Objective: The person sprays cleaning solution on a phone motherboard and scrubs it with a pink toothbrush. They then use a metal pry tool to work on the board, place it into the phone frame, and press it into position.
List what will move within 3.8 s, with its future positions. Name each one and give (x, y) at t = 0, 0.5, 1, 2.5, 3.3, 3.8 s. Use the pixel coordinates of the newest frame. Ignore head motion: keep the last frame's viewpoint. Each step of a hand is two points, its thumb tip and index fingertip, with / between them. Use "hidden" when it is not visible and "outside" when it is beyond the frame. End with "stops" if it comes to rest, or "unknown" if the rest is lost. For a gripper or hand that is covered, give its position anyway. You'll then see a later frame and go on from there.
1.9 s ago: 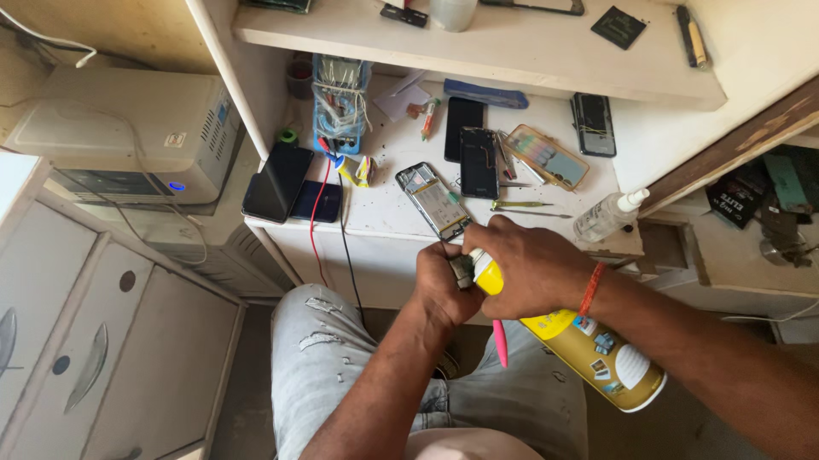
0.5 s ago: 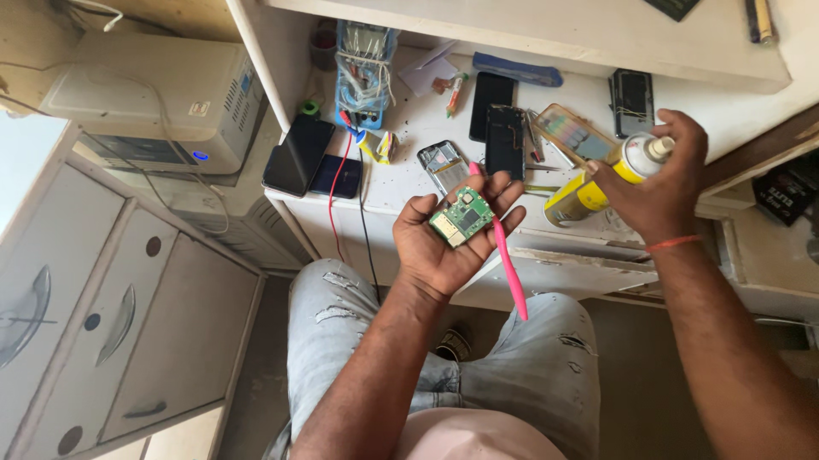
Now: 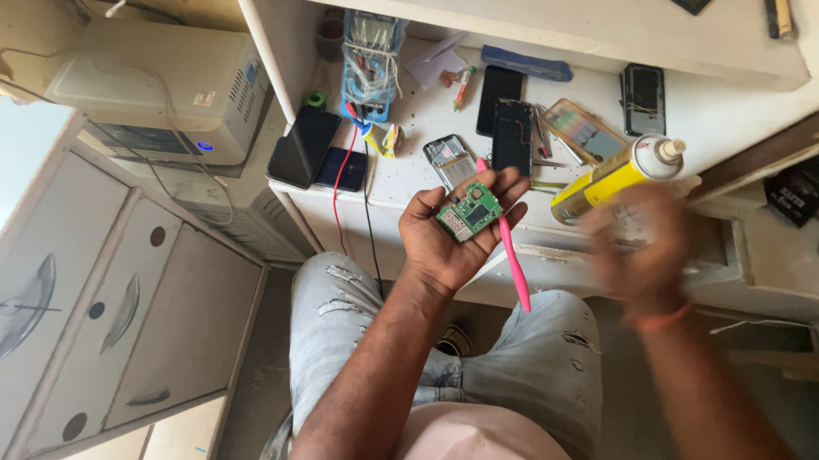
pink toothbrush: (507, 240) (557, 245) (527, 258) (523, 256) (518, 264) (517, 255)
green phone motherboard: (470, 212) (469, 211) (475, 212) (472, 212) (487, 225) (480, 225)
left hand: (434, 189)/(492, 171) (429, 183)/(489, 171) (430, 187)/(501, 171) (406, 189)/(502, 177) (417, 193)/(514, 191) (411, 188)/(506, 202)
right hand: (589, 214)/(622, 196) (563, 260)/(547, 261) (540, 276)/(534, 268) (534, 275)/(527, 269) (528, 276)/(529, 278) (523, 267)/(523, 269)

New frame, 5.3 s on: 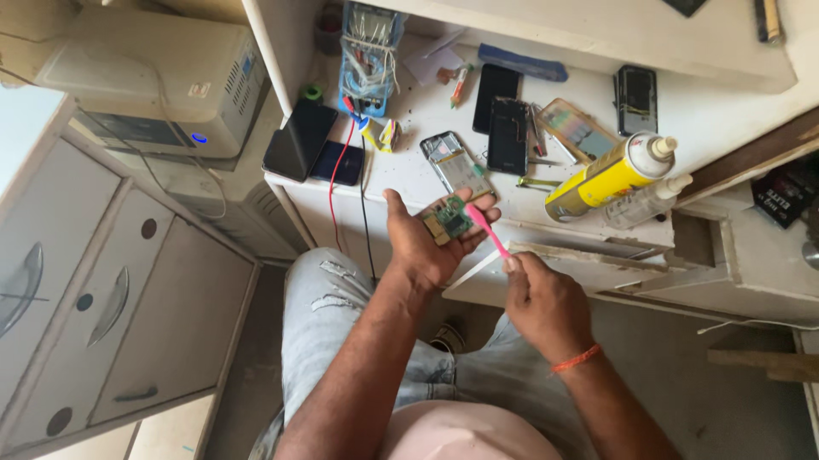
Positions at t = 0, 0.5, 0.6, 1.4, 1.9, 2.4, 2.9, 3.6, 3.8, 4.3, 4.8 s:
pink toothbrush: (504, 253) (507, 259) (476, 280) (479, 265) (501, 257) (513, 245) (496, 254) (498, 270) (523, 255) (523, 194) (531, 192)
green phone motherboard: (448, 218) (446, 223) (445, 221) (451, 222) (454, 218) (461, 219) (464, 220) (463, 219) (428, 222) (424, 234) (413, 230)
left hand: (386, 191)/(470, 191) (394, 199)/(465, 193) (393, 204)/(463, 192) (389, 204)/(478, 193) (390, 191)/(482, 186) (394, 184)/(492, 185) (392, 182)/(497, 190) (390, 183)/(492, 189) (395, 209)/(442, 191) (411, 215)/(429, 212) (392, 217)/(420, 210)
right hand: (510, 268)/(509, 269) (510, 275)/(507, 272) (497, 290)/(494, 278) (493, 280)/(492, 269) (508, 264)/(504, 265) (517, 252)/(513, 249) (499, 261)/(498, 262) (508, 279)/(501, 284) (529, 274)/(511, 269) (505, 209)/(513, 187) (519, 207)/(540, 178)

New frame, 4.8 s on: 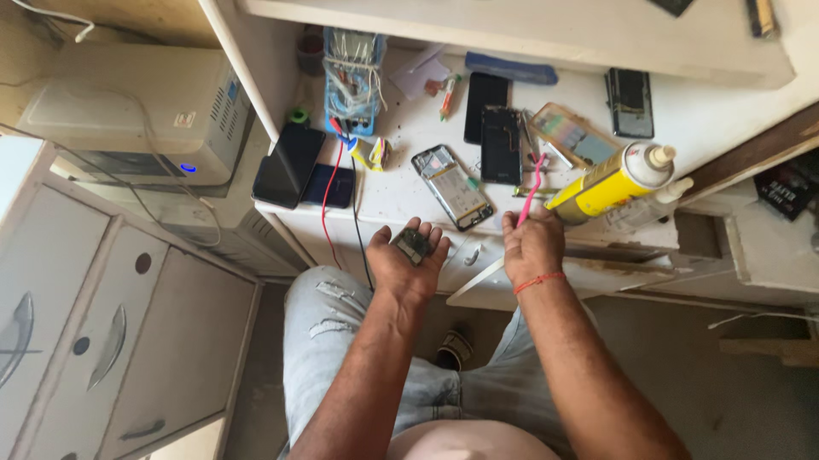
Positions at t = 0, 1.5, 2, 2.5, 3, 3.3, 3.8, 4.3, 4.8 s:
yellow spray can: (609, 184) (724, 248) (709, 205) (710, 196) (670, 212) stops
pink toothbrush: (527, 202) (541, 184) stops
green phone motherboard: (411, 244) (409, 252) (412, 242) (430, 239) (445, 242) (452, 230) (483, 190) stops
left hand: (388, 233)/(417, 223) (397, 233)/(407, 232) (403, 219)/(406, 228) (420, 214)/(418, 223) (435, 218)/(425, 216) (448, 213)/(434, 214) (451, 204)/(423, 182) (449, 204)/(417, 191) (446, 202)/(419, 193)
right hand: (516, 215)/(537, 184) (651, 246)/(702, 238) (646, 221)/(685, 207) (643, 211)/(681, 199) (484, 259)/(499, 231) (462, 233)/(462, 222) (492, 182)/(500, 168) (492, 194)/(497, 179) (498, 199)/(502, 183)

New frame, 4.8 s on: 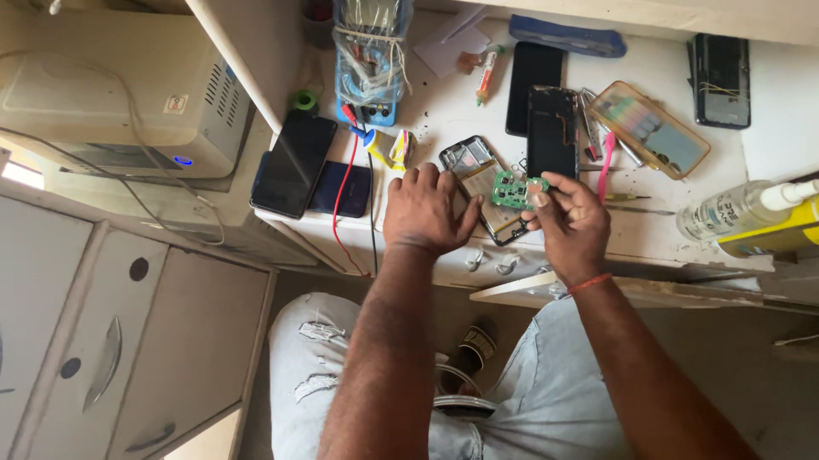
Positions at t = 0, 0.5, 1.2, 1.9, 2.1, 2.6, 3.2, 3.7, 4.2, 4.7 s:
green phone motherboard: (518, 190) (519, 191) (495, 190) stops
left hand: (478, 201)/(447, 188) (469, 202)/(448, 173) (484, 217)/(467, 161) (484, 215)/(469, 159) (485, 216)/(470, 158) (484, 216)/(470, 158) (484, 215)/(470, 158) (486, 216)/(467, 153) (487, 216)/(465, 156) (483, 215)/(463, 158)
right hand: (540, 197)/(546, 177) (541, 203)/(549, 179) (517, 196)/(517, 168) (523, 203)/(520, 169) (523, 200)/(522, 171) (518, 203)/(519, 173) (513, 203)/(518, 172) (518, 201)/(521, 173) (523, 200)/(523, 171) (520, 207)/(521, 172)

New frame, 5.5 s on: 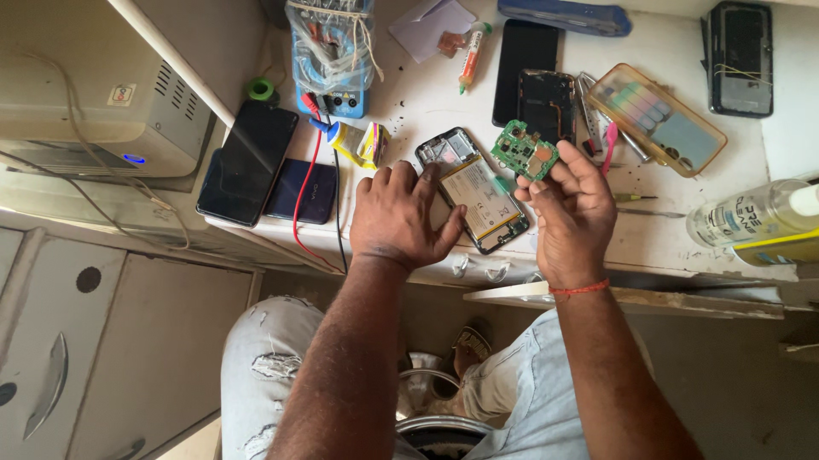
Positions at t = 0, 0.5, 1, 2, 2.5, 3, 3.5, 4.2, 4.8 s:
green phone motherboard: (525, 151) (513, 159) (487, 181) (482, 184) (482, 190) (477, 190) (471, 188) (473, 186) (476, 178)
right hand: (537, 184)/(560, 146) (527, 188)/(551, 147) (509, 200)/(516, 159) (505, 191)/(508, 162) (509, 197)/(508, 169) (499, 193)/(501, 167) (492, 194)/(494, 166) (497, 193)/(497, 167) (495, 187)/(504, 157)

